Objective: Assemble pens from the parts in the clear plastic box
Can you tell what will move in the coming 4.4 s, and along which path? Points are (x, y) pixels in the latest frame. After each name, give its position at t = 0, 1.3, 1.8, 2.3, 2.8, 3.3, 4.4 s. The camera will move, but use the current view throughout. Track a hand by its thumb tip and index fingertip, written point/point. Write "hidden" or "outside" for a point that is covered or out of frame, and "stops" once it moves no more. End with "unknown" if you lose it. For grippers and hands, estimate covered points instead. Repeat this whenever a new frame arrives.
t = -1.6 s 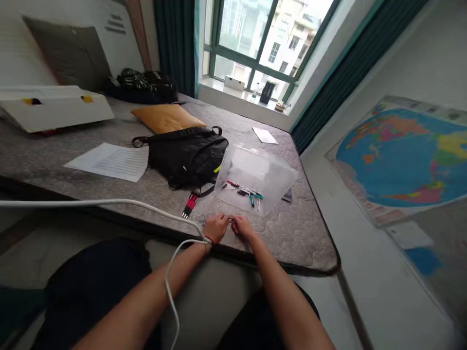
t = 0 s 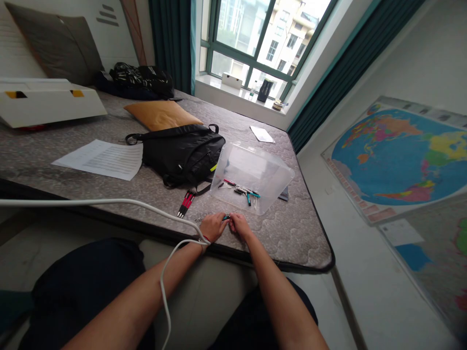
right hand: (230, 213)/(230, 223) (230, 212)/(230, 221) (230, 212)/(230, 223) (229, 214)/(230, 220) (230, 212)/(230, 226) (239, 212)/(237, 219) (257, 201)/(252, 207)

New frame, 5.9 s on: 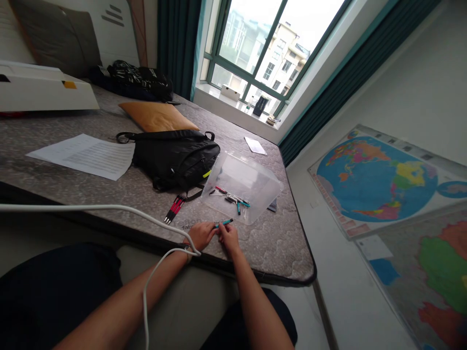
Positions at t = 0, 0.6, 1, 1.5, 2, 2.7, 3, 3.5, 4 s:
right hand: (220, 224)/(220, 230) (216, 229)/(215, 235) (233, 220)/(227, 231) (223, 222)/(221, 236) (222, 224)/(222, 232) (226, 224)/(226, 232) (228, 223)/(227, 229) (223, 223)/(221, 232) (225, 222)/(222, 232)

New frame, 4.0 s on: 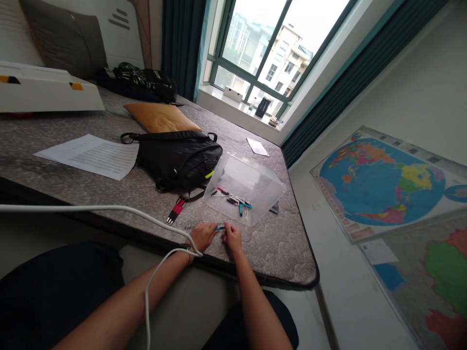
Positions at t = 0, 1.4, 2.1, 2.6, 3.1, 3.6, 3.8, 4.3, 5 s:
right hand: (227, 223)/(224, 233) (225, 227)/(225, 228) (227, 227)/(228, 224) (226, 228)/(228, 228) (226, 225)/(226, 229) (226, 227)/(226, 226) (223, 225)/(222, 231) (232, 226)/(232, 225) (232, 225)/(231, 222)

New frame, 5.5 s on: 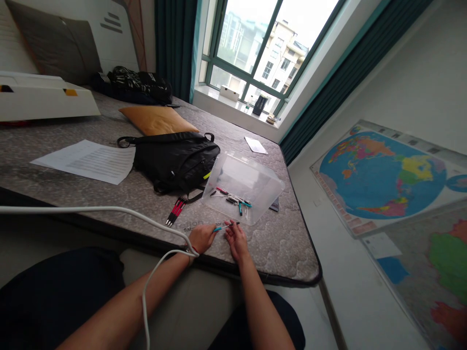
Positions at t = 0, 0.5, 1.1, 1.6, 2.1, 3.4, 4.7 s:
teal pen with black grip: (217, 229) (216, 226) (216, 225) (220, 229) (213, 224) (218, 226) (231, 221)
left hand: (218, 231)/(215, 234) (217, 229)/(215, 230) (215, 229)/(215, 229) (217, 233)/(216, 234) (213, 226)/(212, 226) (218, 229)/(215, 231) (217, 229)/(215, 222)
right hand: (234, 224)/(231, 221) (230, 225)/(229, 222) (235, 218)/(235, 219) (231, 223)/(230, 225) (219, 230)/(221, 234) (220, 228)/(223, 232) (236, 221)/(235, 225)

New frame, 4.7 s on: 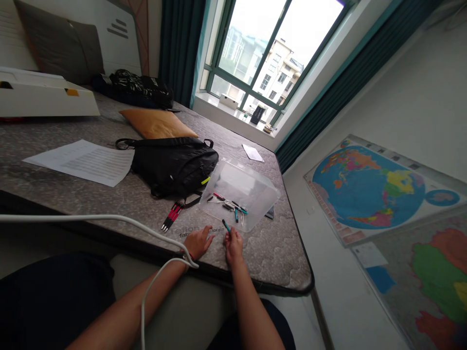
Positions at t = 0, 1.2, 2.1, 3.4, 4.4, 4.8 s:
teal pen with black grip: (227, 227) (216, 231) (218, 235) (215, 230) (216, 230) (218, 232)
left hand: (213, 236)/(212, 228) (213, 233)/(210, 233) (212, 237)/(211, 239) stops
right hand: (232, 227)/(231, 232) (225, 233)/(227, 226) (216, 235)/(216, 235) (217, 239)/(221, 242) (221, 231)/(222, 229) (216, 234)/(217, 236)

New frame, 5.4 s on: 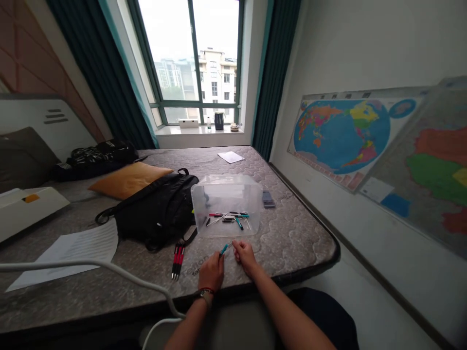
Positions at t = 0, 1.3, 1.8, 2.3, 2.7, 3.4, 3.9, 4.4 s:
teal pen with black grip: (223, 250) (226, 268) (241, 215) stops
red pen with black grip: (180, 262) (180, 262) (180, 262) (180, 262) (188, 257) (200, 250) (228, 249) (231, 251)
left hand: (222, 256)/(222, 260) (220, 260)/(221, 260) (220, 260)/(221, 258) (220, 262)/(222, 262) (190, 252)/(185, 251) (201, 252)/(200, 252) (226, 254)/(228, 251) (230, 257)/(231, 255)
right hand: (234, 241)/(236, 250) (227, 255)/(231, 257) (236, 246)/(238, 252) stops

